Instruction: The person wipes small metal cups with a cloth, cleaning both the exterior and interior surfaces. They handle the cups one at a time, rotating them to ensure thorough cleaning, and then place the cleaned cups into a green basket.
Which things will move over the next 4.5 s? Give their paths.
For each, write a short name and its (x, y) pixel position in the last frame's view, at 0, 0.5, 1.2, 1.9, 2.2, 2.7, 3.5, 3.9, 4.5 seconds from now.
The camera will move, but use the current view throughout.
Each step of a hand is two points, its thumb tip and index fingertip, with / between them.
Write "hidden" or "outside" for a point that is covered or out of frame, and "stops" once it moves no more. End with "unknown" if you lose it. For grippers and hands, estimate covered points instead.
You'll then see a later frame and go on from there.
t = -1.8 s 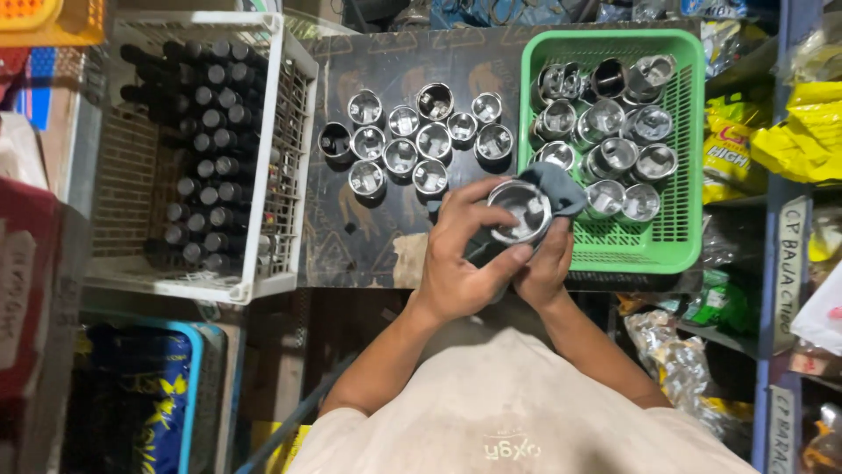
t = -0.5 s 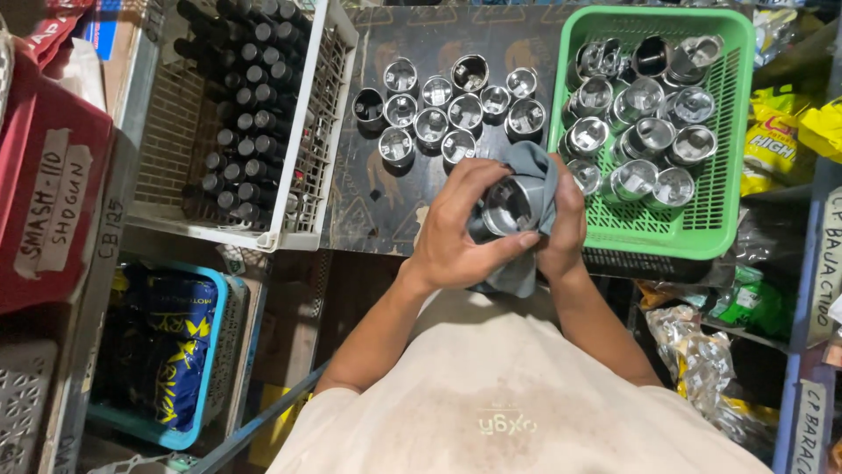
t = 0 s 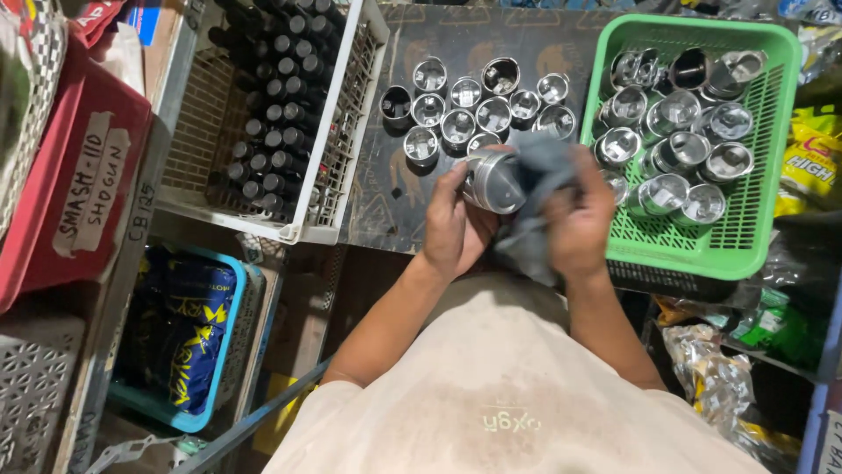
grey-blue cloth: (537, 204) (512, 207) (504, 170) (472, 157) (469, 152) (445, 140) (620, 235) (626, 247) (635, 241)
large metal cup: (493, 182) (491, 197) (488, 150) (447, 135) (444, 139) (431, 131) (622, 160) (647, 172) (705, 165)
left hand: (462, 163)/(506, 142) (492, 165)/(520, 160) (478, 139)/(510, 141) (444, 108)/(475, 118) (450, 105)/(479, 121) (428, 114)/(461, 125) (621, 194)/(631, 136) (625, 202)/(649, 164) (684, 194)/(680, 171)
right hand: (539, 171)/(546, 142) (504, 179)/(505, 160) (491, 161)/(501, 109) (451, 154)/(467, 99) (444, 157)/(462, 97) (434, 152)/(449, 115) (712, 218)/(683, 233) (684, 227)/(679, 226) (692, 221)/(727, 197)

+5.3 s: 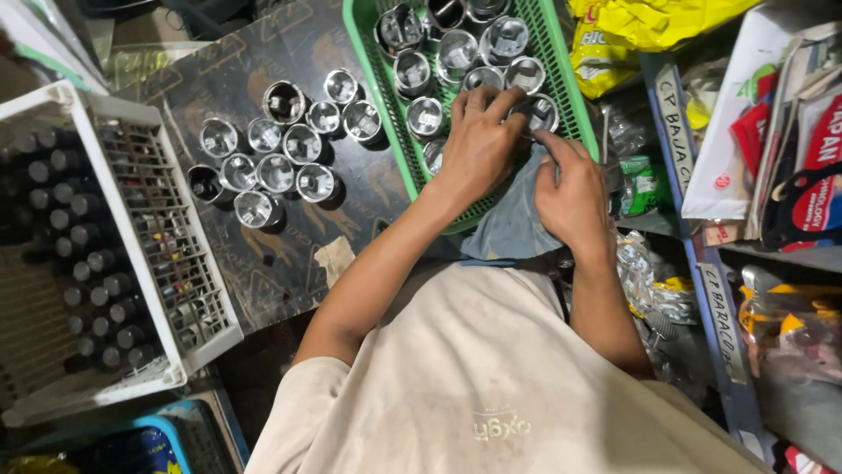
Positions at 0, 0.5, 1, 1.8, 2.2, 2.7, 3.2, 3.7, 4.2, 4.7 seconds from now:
grey-blue cloth: (516, 221) (498, 235) (483, 245) (479, 248) (478, 248) (480, 248) (482, 248) (474, 247) (459, 245) (451, 233)
small metal cup: (435, 155) (436, 155) (438, 159) (448, 151) (440, 153) (447, 174) (463, 188) (443, 190) stops
small metal cup: (425, 116) (425, 116) (425, 116) (425, 116) (425, 116) (425, 116) (425, 116) (421, 113) (389, 109) (385, 113)
small metal cup: (484, 136) (484, 136) (484, 136) (484, 136) (484, 136) (484, 136) (484, 136) (477, 132) (458, 134) hidden
left hand: (521, 137)/(514, 126) (436, 170)/(436, 166) (444, 184)/(438, 186) (447, 165)/(450, 163) (443, 167)/(442, 167) (441, 191)/(442, 185) (451, 204)/(454, 180) (404, 131)/(395, 100) (393, 136)/(355, 91) (390, 136)/(350, 97)
right hand: (548, 164)/(537, 133) (507, 178)/(502, 161) (484, 191)/(477, 176) (475, 195)/(476, 174) (477, 185)/(478, 178) (475, 191)/(472, 185) (479, 190)/(480, 176) (472, 177)/(472, 155) (454, 165)/(451, 149) (435, 155)/(427, 134)

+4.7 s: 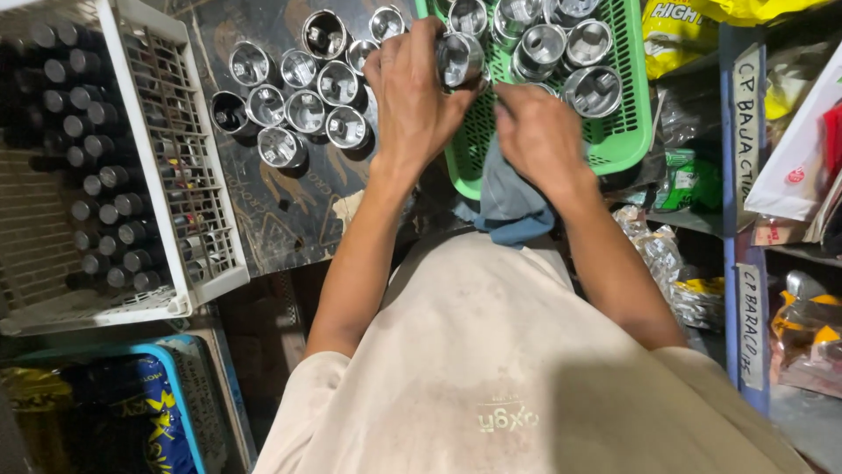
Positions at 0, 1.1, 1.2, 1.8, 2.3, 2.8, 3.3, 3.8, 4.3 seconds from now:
grey-blue cloth: (508, 195) (531, 208) (531, 209) (509, 191) (512, 186) (526, 190) (530, 194) (537, 196) (541, 195)
small metal cup: (458, 59) (499, 106) (495, 90) (473, 64) (485, 58) (472, 63) (482, 116) (484, 107) (484, 107)
small metal cup: hidden (543, 113) (542, 114) hidden hidden (530, 80) (539, 97) (556, 105) (558, 104)
left hand: (468, 81)/(441, 27) (475, 139)/(492, 75) (485, 110)/(486, 60) (464, 97)/(462, 33) (477, 93)/(466, 31) (463, 91)/(465, 36) (478, 122)/(477, 90) (461, 105)/(467, 84) (458, 85)/(449, 92)
right hand: (506, 110)/(500, 86) (541, 145)/(553, 130) (539, 143)/(552, 131) (507, 106)/(514, 80) (510, 96)/(524, 53) (538, 109)/(543, 92) (540, 124)/(548, 110) (551, 134)/(562, 121) (554, 133)/(564, 123)

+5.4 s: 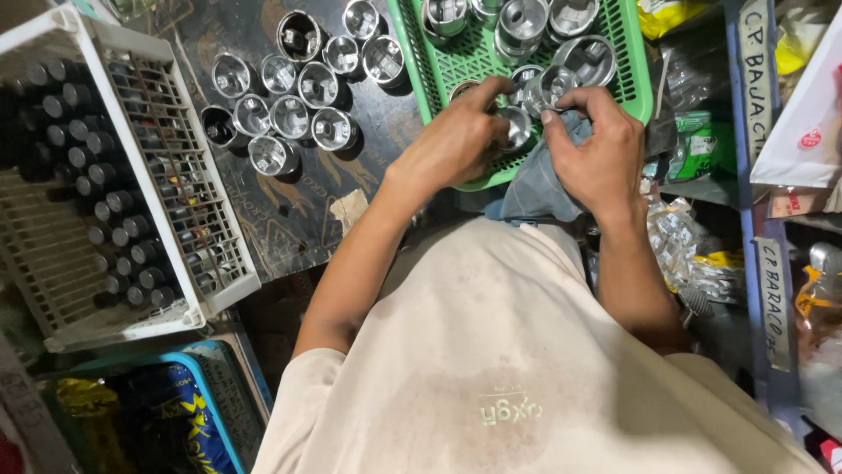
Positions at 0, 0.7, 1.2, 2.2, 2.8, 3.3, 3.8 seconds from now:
small metal cup: (513, 128) (508, 124) (509, 130) (481, 46) (482, 44) (470, 49) (470, 49)
small metal cup: (558, 87) (554, 88) (555, 93) (558, 86) (558, 85) (532, 81) (517, 87)
left hand: (489, 149)/(497, 141) (491, 154)/(498, 118) (483, 143)/(498, 103) (483, 70)/outside (476, 74)/(466, 9) (473, 94)/(456, 60) (454, 124)/(448, 74)
right hand: (552, 117)/(563, 104) (549, 118)/(560, 106) (549, 124)/(560, 112) (551, 117)/(561, 108) (552, 117)/(563, 105) (541, 107)/(536, 94) (531, 115)/(525, 98)

